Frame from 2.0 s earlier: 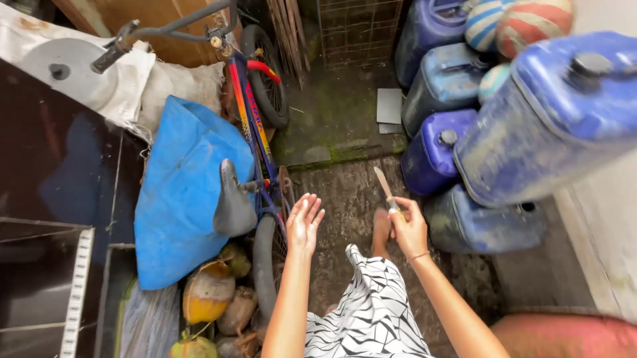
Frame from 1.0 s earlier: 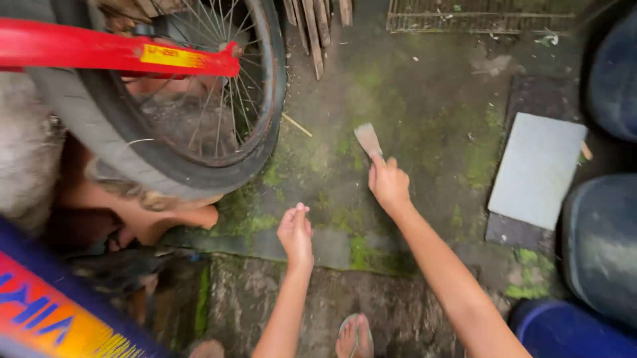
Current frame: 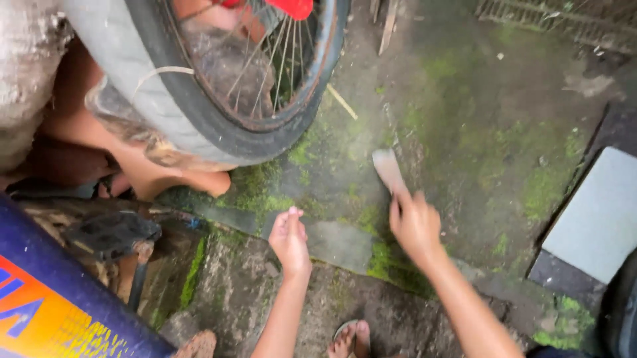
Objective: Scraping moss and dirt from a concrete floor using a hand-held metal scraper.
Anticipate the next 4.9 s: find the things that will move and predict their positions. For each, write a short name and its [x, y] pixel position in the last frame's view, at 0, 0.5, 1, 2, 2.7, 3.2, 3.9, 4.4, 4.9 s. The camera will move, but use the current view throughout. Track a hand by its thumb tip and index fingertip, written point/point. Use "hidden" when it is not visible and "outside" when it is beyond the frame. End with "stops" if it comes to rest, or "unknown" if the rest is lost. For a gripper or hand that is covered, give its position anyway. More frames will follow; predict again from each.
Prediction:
metal scraper with yellow and black handle: [396, 185] [317, 148] [319, 205] [296, 221] [287, 224] [278, 205] [353, 235] [372, 227] [402, 238]
left hand: [292, 209]/[302, 216] [274, 214]/[284, 219] [254, 240]/[266, 244] [235, 259]/[250, 259] [238, 266]/[251, 262] [232, 255]/[247, 254] [283, 236]/[298, 245] [310, 239]/[324, 249] [329, 229]/[338, 234]
right hand: [395, 202]/[399, 200] [319, 167]/[316, 155] [325, 228]/[321, 212] [309, 240]/[301, 228] [299, 245]/[288, 229] [285, 224]/[278, 208] [358, 262]/[354, 245] [373, 245]/[372, 235] [400, 257]/[402, 253]

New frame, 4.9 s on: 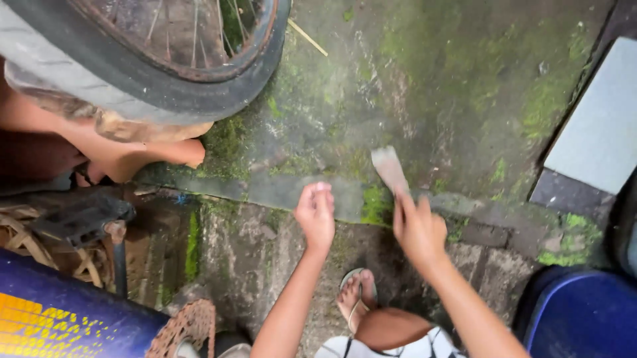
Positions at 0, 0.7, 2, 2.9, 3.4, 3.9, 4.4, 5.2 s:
metal scraper with yellow and black handle: [398, 184] [430, 140] [494, 159] [575, 67] [596, 39] [553, 88] [513, 221] [500, 199]
left hand: [320, 187]/[329, 190] [354, 147]/[359, 147] [425, 138]/[434, 136] [473, 147]/[475, 145] [468, 148]/[469, 146] [455, 150]/[464, 150] [455, 180]/[466, 174] [455, 189]/[463, 190]
right hand: [398, 204]/[400, 199] [428, 161]/[432, 159] [484, 172]/[487, 169] [570, 83]/[571, 70] [585, 58]/[590, 53] [546, 107]/[545, 102] [505, 242]/[510, 235] [494, 212]/[498, 212]

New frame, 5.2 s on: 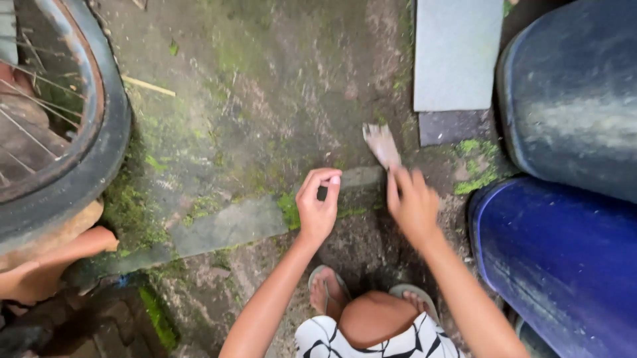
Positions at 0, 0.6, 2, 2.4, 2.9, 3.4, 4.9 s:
metal scraper with yellow and black handle: [390, 161] [366, 168] [315, 174] [292, 177] [238, 137] [241, 108] [346, 89]
left hand: [335, 176]/[342, 173] [306, 176]/[314, 175] [251, 196]/[249, 189] [244, 200]/[244, 195] [227, 207]/[227, 203] [223, 203]/[222, 198] [280, 169]/[282, 165]
right hand: [390, 176]/[394, 175] [368, 189]/[371, 184] [320, 191]/[320, 186] [298, 192]/[295, 185] [249, 158]/[243, 146] [248, 126]/[249, 119] [341, 102]/[347, 102]

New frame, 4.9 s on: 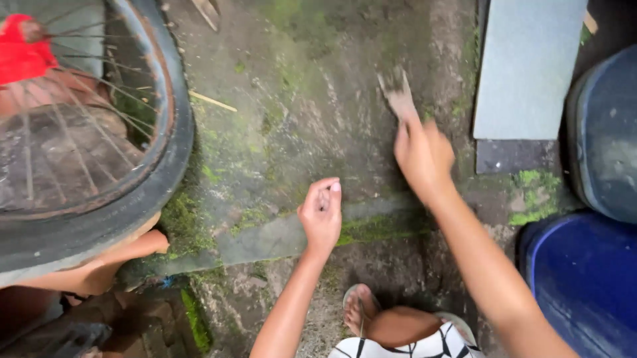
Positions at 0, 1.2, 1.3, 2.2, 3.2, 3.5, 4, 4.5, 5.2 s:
metal scraper with yellow and black handle: [406, 111] [467, 88] [475, 60] [471, 210] [533, 206] [520, 207] [500, 215] [474, 221] [461, 224]
left hand: [334, 186]/[337, 183] [380, 178]/[384, 175] [386, 181]/[392, 177] [405, 208]/[411, 205] [459, 228]/[465, 226] [453, 225]/[459, 223] [425, 202]/[431, 200] [407, 200]/[414, 196] [367, 213]/[371, 209]
right hand: [400, 124]/[405, 123] [463, 103]/[465, 105] [468, 75]/[471, 76] [465, 232]/[469, 226] [519, 215]/[533, 207] [506, 222]/[518, 211] [494, 235]/[497, 223] [474, 245]/[475, 235] [469, 246]/[469, 229]

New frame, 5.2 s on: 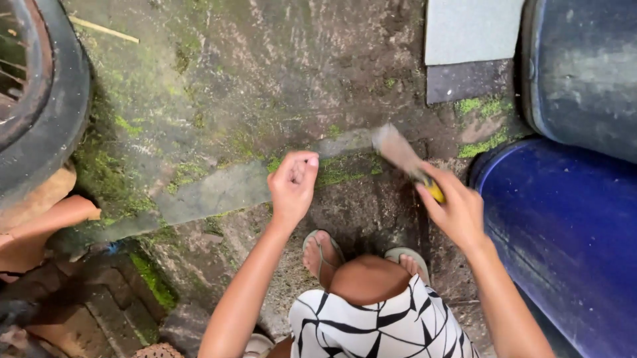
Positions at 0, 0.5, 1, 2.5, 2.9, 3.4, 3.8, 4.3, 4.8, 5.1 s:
metal scraper with yellow and black handle: [411, 165] [408, 183] [376, 179] [367, 164] [365, 169] [334, 171] [339, 182] [336, 210] [323, 206] [287, 210]
left hand: [311, 161]/[315, 156] [318, 218]/[323, 221] [295, 222]/[302, 224] [264, 208]/[265, 206] [265, 199]/[267, 196] [263, 199]/[265, 197] [268, 203]/[268, 201] [191, 224]/[200, 221] [219, 248]/[235, 245] [229, 262]/[244, 257]
right hand: [418, 187]/[418, 170] [414, 197]/[418, 183] [385, 189]/[386, 179] [383, 173]/[388, 169] [381, 174]/[384, 170] [347, 177]/[354, 172] [350, 191]/[358, 181] [352, 220]/[352, 207] [331, 218]/[346, 214] [295, 221]/[309, 215]

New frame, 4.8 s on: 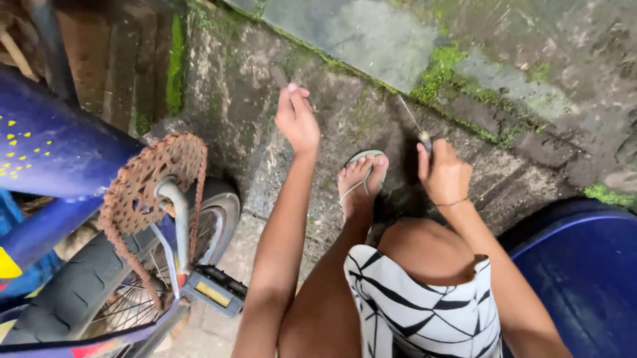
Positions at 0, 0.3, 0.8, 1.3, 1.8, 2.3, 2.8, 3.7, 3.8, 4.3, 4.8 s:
metal scraper with yellow and black handle: [420, 130] [388, 105] [370, 96] [383, 119] [405, 130] [332, 85] [314, 80] [268, 55] [265, 64] [238, 30] [313, 18]
left hand: [292, 88]/[308, 98] [290, 111]/[308, 118] [292, 136]/[309, 141] [369, 167]/[370, 162] [378, 162]/[374, 164] [304, 156]/[316, 157] [300, 160]/[311, 158] [301, 166]/[313, 163] [371, 178]/[374, 175] [291, 169]/[304, 165] [290, 169]/[303, 164]
right hand: [417, 147]/[434, 155] [387, 123]/[405, 128] [371, 114]/[384, 115] [391, 140]/[399, 119] [412, 154]/[414, 137] [341, 106]/[338, 86] [324, 101]/[322, 80] [278, 79]/[275, 51] [278, 85]/[277, 57] [260, 58]/[255, 39] [337, 45]/[318, 27]

